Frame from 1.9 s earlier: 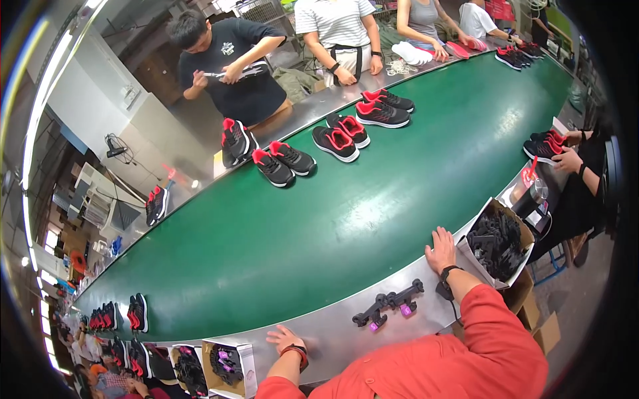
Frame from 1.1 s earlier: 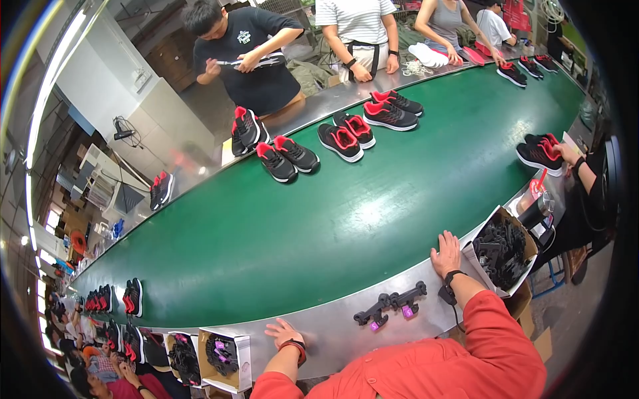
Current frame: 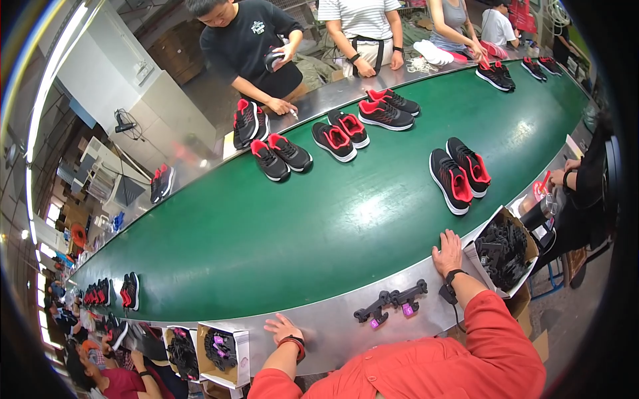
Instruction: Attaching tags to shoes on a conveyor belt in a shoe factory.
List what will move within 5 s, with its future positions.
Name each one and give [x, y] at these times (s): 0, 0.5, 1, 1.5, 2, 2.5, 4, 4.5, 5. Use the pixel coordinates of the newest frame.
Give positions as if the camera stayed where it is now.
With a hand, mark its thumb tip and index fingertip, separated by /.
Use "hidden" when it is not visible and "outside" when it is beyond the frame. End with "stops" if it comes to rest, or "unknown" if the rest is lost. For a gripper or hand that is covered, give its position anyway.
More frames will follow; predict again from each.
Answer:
black and red sneaker: hidden hidden hidden hidden [259, 258] [259, 258] [251, 264] [247, 267] [241, 272]
black hanger tag with purple label: hidden hidden hidden hidden hidden [391, 304] [258, 305] [255, 308] [245, 314]
left hand: [288, 332]/[275, 315] [288, 332]/[275, 315] [289, 332]/[276, 315] [289, 332]/[276, 315] [292, 330]/[277, 315] [291, 331]/[277, 315] [246, 292]/[245, 290] [244, 296]/[243, 293] [241, 300]/[241, 295]
right hand: [436, 249]/[444, 234] [436, 249]/[444, 234] [436, 249]/[444, 234] [437, 248]/[444, 233] [440, 245]/[446, 232] [389, 307]/[377, 295] [265, 311]/[270, 301] [263, 315]/[263, 305] [249, 321]/[253, 313]

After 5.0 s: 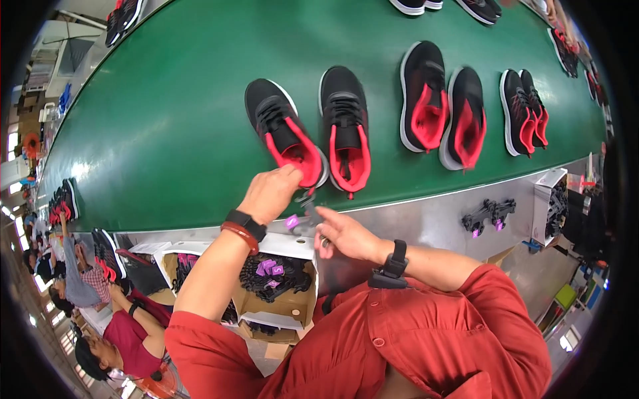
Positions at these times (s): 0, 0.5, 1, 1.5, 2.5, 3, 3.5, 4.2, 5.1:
black and red sneaker: [285, 133] [273, 134] [253, 143] [251, 151] [257, 146] stops
black and red sneaker: [344, 128] [333, 126] [315, 123] [308, 120] [303, 133] stops
black and red sneaker: [423, 97] [423, 97] [423, 97] [423, 97] [384, 91] [382, 109] [369, 118] [358, 122] [339, 121]
black and red sneaker: [463, 119] [463, 119] [463, 119] [463, 119] [463, 119] [438, 109] [414, 107] [414, 107] [395, 105]
black hanger tag with purple label: [306, 212] [303, 210] [289, 206] [291, 214] [278, 214] stops
black hanger tag with purple label: hidden hidden hidden hidden [463, 213] [450, 220] [389, 192] [367, 208] [372, 181]
left hand: [294, 187]/[296, 178] [289, 207]/[303, 183] [265, 207]/[282, 193] [271, 213]/[286, 200] [387, 177]/[407, 139] [418, 168]/[417, 146] [376, 180]/[384, 166] [382, 198]/[410, 176] [365, 194]/[376, 180]
right hand: [320, 226]/[313, 207] [334, 195]/[324, 169] [334, 195]/[334, 178] [324, 188]/[325, 176] [489, 225]/[493, 208] [477, 225]/[480, 218] [428, 204]/[419, 189] [400, 205]/[386, 201] [411, 175]/[414, 170]

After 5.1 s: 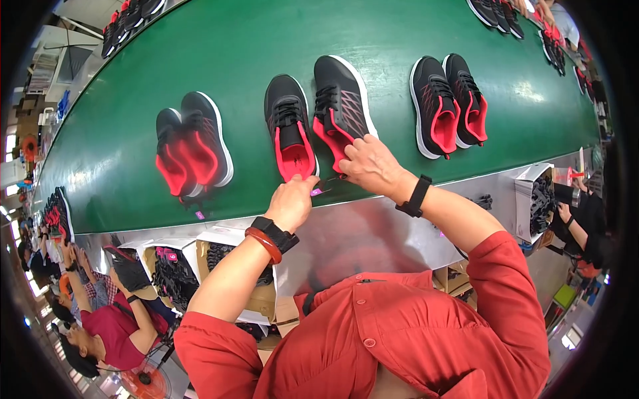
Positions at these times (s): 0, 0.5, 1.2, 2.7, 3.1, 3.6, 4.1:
black and red sneaker: [291, 130] [274, 123] [255, 133] stops
black and red sneaker: [342, 110] [315, 113] [290, 124] stops
black and red sneaker: [433, 107] [433, 107] [416, 108] [380, 111] [373, 117] [354, 120] [353, 120]
black and red sneaker: [465, 100] [465, 100] [465, 100] [465, 100] [465, 100] [423, 102] [406, 111]
black hanger tag with purple label: [327, 186] [302, 190] [289, 195] stops
black hanger tag with purple label: hidden hidden [416, 223] [371, 191] [351, 193] [353, 173] [371, 169]
left hand: [303, 194]/[316, 181] [259, 185]/[281, 156] [398, 157]/[406, 148] [387, 167]/[394, 161] [378, 180]/[395, 165] [349, 182]/[364, 166] [356, 177]/[365, 168]
right hand: [350, 175]/[352, 169] [352, 185]/[348, 170] [442, 221]/[443, 218] [406, 182]/[403, 185] [392, 181]/[383, 189] [427, 156]/[423, 135] [404, 170]/[409, 159]

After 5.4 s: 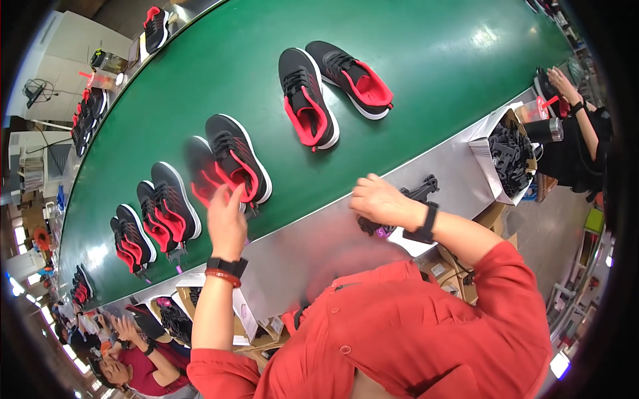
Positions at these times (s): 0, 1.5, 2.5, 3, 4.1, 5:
black and red sneaker: [210, 175] [191, 198] stops
black and red sneaker: [239, 160] [216, 179] stops
black and red sneaker: [308, 99] [283, 134] [275, 141] [271, 141] [226, 148] [226, 148]
black and red sneaker: [351, 80] [351, 80] [318, 108] [307, 111] [254, 132] [254, 132]
black hanger tag with purple label: [245, 212] [216, 243] stops
black hanger tag with purple label: [375, 225] [324, 199] [323, 175] [315, 183] [255, 190] [255, 190]
left hand: [233, 210]/[239, 185] [306, 179]/[308, 156] [295, 191]/[303, 171] [291, 193]/[297, 178] [506, 357]/[540, 375] [323, 261]/[292, 228]
right hand: [359, 210]/[362, 208] [332, 187]/[329, 190] [337, 159]/[334, 148] [320, 160]/[317, 159] [417, 171]/[417, 161] [440, 158]/[449, 143]

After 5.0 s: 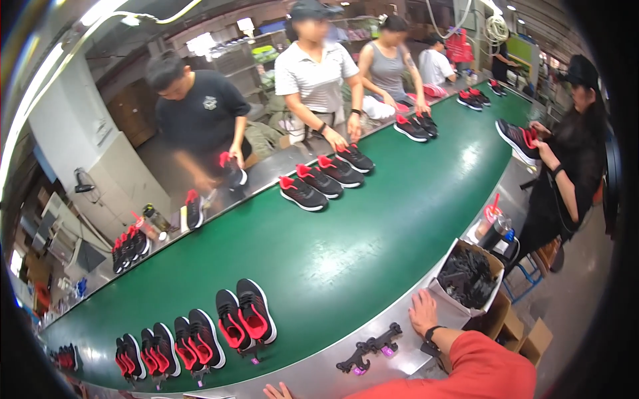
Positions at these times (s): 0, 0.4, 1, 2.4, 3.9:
black and red sneaker: [256, 311] [256, 311] [256, 311] [256, 311] [194, 329]
black hanger tag with purple label: hidden hidden hidden [316, 373] [342, 376]
left hand: outside/[279, 384] outside/[283, 382] outside outside [202, 359]/[196, 343]
right hand: [409, 311]/[415, 296] [409, 310]/[416, 294] [325, 318]/[321, 300] [375, 327]/[383, 309] [336, 380]/[324, 375]

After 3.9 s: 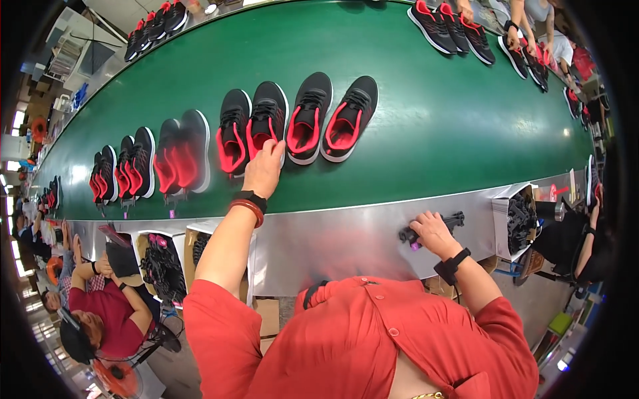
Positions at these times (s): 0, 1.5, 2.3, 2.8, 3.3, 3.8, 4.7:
black and red sneaker: [309, 118] [306, 135] [300, 137] [298, 140] [297, 135] [301, 129] [300, 134]
black and red sneaker: [349, 118] [349, 118] [346, 124] [362, 123] [343, 117] [337, 125] [338, 125]
black hanger tag with purple label: [414, 235] [317, 203] [319, 180] [318, 180] [309, 183] [316, 181] [332, 178]
black hanger tag with purple label: hidden hidden hidden hidden hidden [446, 227] [427, 206]
left hand: [277, 166]/[281, 142] [305, 177]/[314, 170] [297, 190]/[312, 177] [298, 189]/[307, 180] [296, 187]/[308, 175] [330, 184]/[346, 165] [361, 174]/[369, 165]
right hand: [420, 238]/[414, 228] [326, 198]/[320, 195] [344, 173]/[347, 160] [340, 177]/[343, 170] [333, 171]/[332, 162] [434, 190]/[435, 188] [428, 216]/[428, 213]

